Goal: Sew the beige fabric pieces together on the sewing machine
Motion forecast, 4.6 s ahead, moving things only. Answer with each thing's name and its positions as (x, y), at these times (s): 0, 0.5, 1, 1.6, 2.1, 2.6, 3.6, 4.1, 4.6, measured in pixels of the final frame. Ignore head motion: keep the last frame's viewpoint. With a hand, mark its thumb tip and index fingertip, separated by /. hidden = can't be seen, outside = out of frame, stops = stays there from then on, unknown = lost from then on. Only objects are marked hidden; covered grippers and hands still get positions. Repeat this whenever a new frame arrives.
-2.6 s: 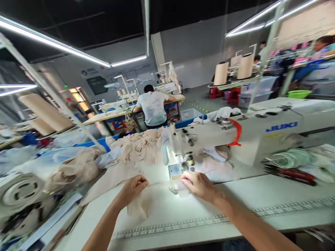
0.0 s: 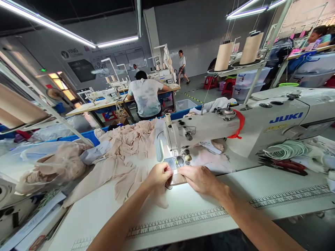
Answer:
sheer beige fabric piece: (127, 185) (127, 185) (127, 185) (127, 185) (127, 185) (127, 185) (127, 185) (151, 230) outside
sheer beige fabric piece: (162, 195) (162, 194) (167, 191) (175, 183) (176, 180) (176, 179) (159, 185) (158, 228) outside
left hand: (171, 172)/(169, 174) (171, 172)/(169, 174) (170, 172)/(173, 173) (174, 181)/(179, 178) (176, 176)/(179, 175) (176, 175)/(179, 174) (157, 165)/(157, 164) (140, 214)/(134, 217) outside

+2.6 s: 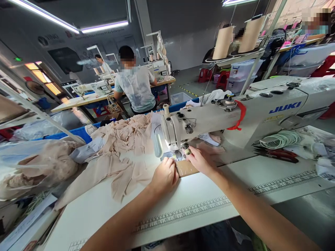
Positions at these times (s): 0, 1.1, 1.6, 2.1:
sheer beige fabric piece: (126, 183) (126, 183) (151, 226) outside
sheer beige fabric piece: (174, 173) (158, 180) (159, 223) outside
left hand: (175, 169)/(178, 168) (154, 160)/(154, 159) (139, 211)/(133, 214) outside
right hand: (186, 151)/(188, 158) (168, 186)/(163, 177) unknown

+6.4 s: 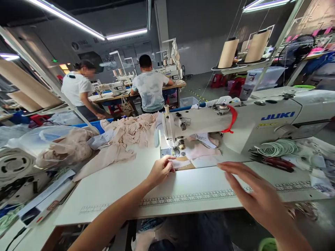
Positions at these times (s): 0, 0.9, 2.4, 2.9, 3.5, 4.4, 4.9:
sheer beige fabric piece: hidden (128, 157) (157, 177) (163, 177) (149, 174) (147, 173) (146, 173)
left hand: (172, 163)/(176, 161) (128, 151)/(129, 156) (170, 161)/(168, 162) (168, 159)/(170, 162) (169, 167)/(174, 164) (171, 163)/(174, 163) (171, 162)/(173, 162)
right hand: (225, 176)/(219, 169) (185, 161)/(180, 163) (179, 163)/(177, 166) (178, 166)/(178, 168) (181, 159)/(179, 162) (184, 150)/(183, 154) (183, 149)/(185, 157)

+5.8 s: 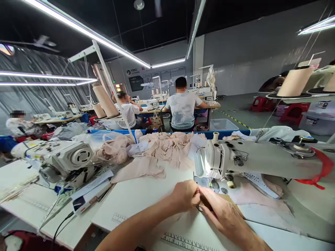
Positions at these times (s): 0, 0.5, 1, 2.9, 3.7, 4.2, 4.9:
sheer beige fabric piece: (193, 208) (196, 201) (164, 213) (151, 187) stops
sheer beige fabric piece: hidden hidden hidden (154, 172) (151, 173) (160, 204) (188, 201)
left hand: (195, 196)/(193, 197) (190, 199)/(189, 203) (182, 183)/(179, 189) (154, 170)/(157, 171) (150, 160)/(150, 164) (171, 189)/(168, 196) (209, 193)/(203, 192)
right hand: (206, 202)/(194, 190) (207, 200)/(200, 196) (210, 197)/(207, 202) (228, 198)/(236, 210) (220, 201)/(215, 203) (218, 211)/(209, 212) (215, 222)/(199, 199)

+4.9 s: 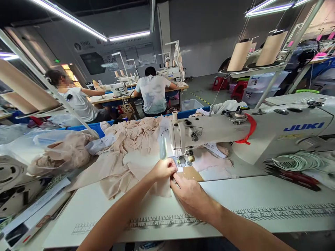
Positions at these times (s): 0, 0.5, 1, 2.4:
sheer beige fabric piece: (160, 183) (160, 184) (159, 184) (147, 172)
left hand: (178, 169)/(173, 170) (175, 170)/(172, 171) (174, 170)/(172, 171) (177, 174)/(180, 172)
right hand: (183, 191)/(170, 177) (195, 170)/(191, 173) (192, 176)/(185, 176) (193, 165)/(190, 169)

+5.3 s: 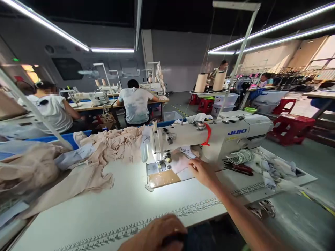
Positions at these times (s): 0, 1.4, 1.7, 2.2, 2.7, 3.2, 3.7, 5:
sheer beige fabric piece: hidden hidden hidden (101, 184) (103, 185) (115, 192) (137, 190) (143, 201)
small pale pink fabric piece: (182, 166) (184, 164) (185, 166) (183, 165) (180, 165) (154, 183) (154, 180) (157, 179)
left hand: (181, 226)/(187, 217) (180, 161)/(181, 163) (179, 165)/(181, 168) (139, 178)/(140, 181) (100, 182)/(102, 184) (129, 179)/(128, 184) (154, 176)/(151, 178) (153, 179)/(157, 181)
right hand: (191, 168)/(188, 171) (188, 162)/(188, 164) (189, 165)/(189, 167) (187, 160)/(188, 164) (187, 161)/(186, 161) (157, 195)/(156, 190) (160, 183)/(161, 185) (162, 181)/(161, 182)

